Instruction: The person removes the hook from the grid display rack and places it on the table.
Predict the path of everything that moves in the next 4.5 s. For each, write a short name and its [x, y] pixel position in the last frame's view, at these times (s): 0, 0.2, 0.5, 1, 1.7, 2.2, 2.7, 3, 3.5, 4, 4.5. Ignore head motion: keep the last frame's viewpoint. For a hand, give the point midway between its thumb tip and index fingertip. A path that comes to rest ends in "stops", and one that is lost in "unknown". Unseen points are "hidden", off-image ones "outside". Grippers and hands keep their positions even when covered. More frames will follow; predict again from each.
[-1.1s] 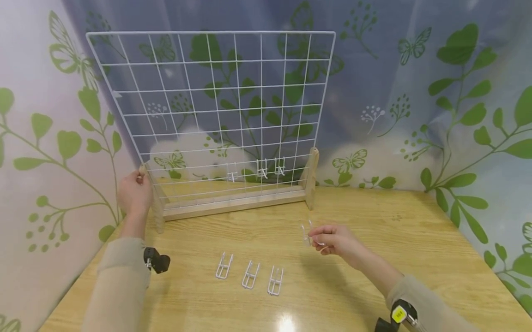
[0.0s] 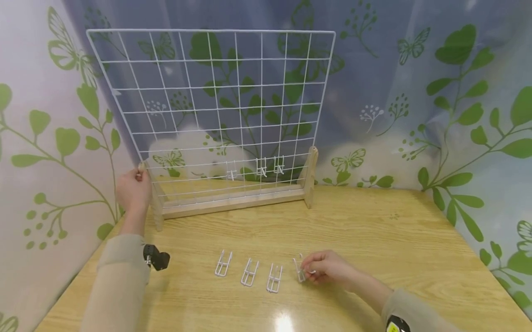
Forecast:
white wire hook: [299, 269] [299, 271] [297, 272] [298, 282] stops
right hand: [302, 264] [300, 265] [298, 266] [298, 265] [302, 235] [306, 200] [303, 175] [297, 163] [286, 159] [278, 164] [274, 165]

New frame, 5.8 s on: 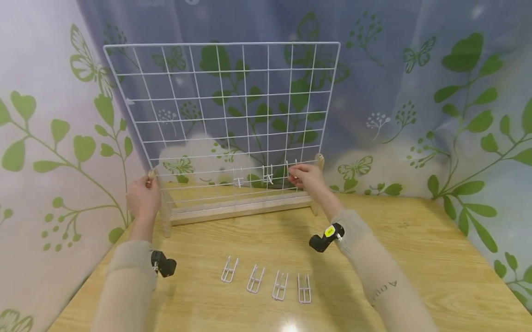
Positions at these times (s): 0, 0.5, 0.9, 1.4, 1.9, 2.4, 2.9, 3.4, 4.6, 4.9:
white wire hook: [292, 172] [298, 184] [309, 197] [326, 217] [333, 239] [330, 258] [326, 275] [326, 280] [328, 284] [328, 284]
right hand: [288, 170] [296, 184] [306, 199] [322, 216] [329, 237] [326, 256] [326, 270] [324, 270] [328, 239] [328, 225]

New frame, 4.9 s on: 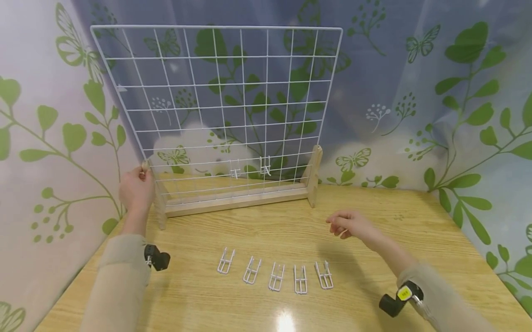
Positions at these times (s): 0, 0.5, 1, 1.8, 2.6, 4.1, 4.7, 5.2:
white wire hook: [265, 166] [265, 166] [265, 166] [265, 166] [265, 168] [265, 164] [289, 169] [300, 180]
right hand: [326, 218] [315, 197] [301, 182] [283, 171] [268, 165] [265, 162] [289, 168] [299, 179]

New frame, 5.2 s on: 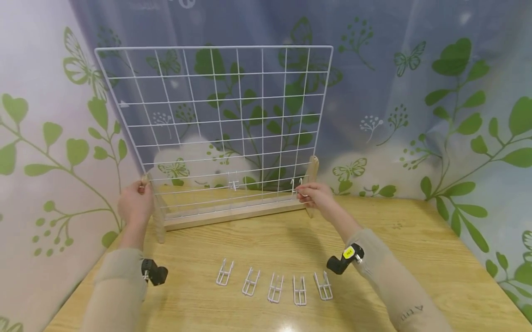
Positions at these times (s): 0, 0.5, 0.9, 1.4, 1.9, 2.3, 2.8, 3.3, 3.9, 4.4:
white wire hook: [297, 189] [310, 204] [321, 212] [338, 225] [343, 240] [342, 253] [340, 270] [341, 273] [340, 280] [340, 281]
right hand: [297, 188] [310, 201] [321, 211] [336, 223] [342, 238] [342, 249] [339, 264] [340, 267] [340, 266] [341, 244]

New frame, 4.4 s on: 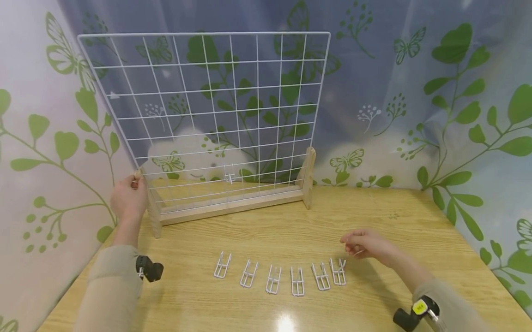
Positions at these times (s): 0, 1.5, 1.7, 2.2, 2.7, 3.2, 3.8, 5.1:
white wire hook: [230, 174] [230, 174] [230, 174] [230, 174] [230, 174] [231, 175] [230, 174] [257, 172]
right hand: [338, 237] [276, 178] [269, 174] [251, 167] [240, 170] [231, 174] [229, 175] [257, 175]

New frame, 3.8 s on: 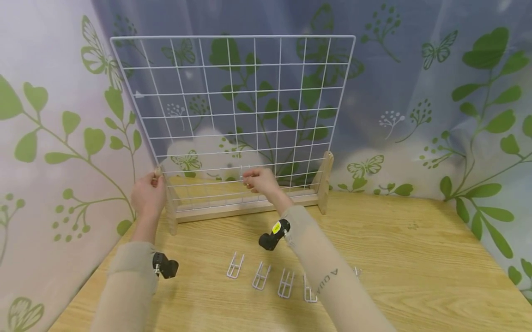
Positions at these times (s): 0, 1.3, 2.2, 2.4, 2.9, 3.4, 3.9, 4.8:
white wire hook: [246, 175] [273, 174] [304, 191] [313, 195] [332, 208] [356, 227] [375, 244] [375, 272]
right hand: [245, 176] [273, 177] [305, 193] [313, 196] [332, 210] [356, 227] [372, 243] [373, 268]

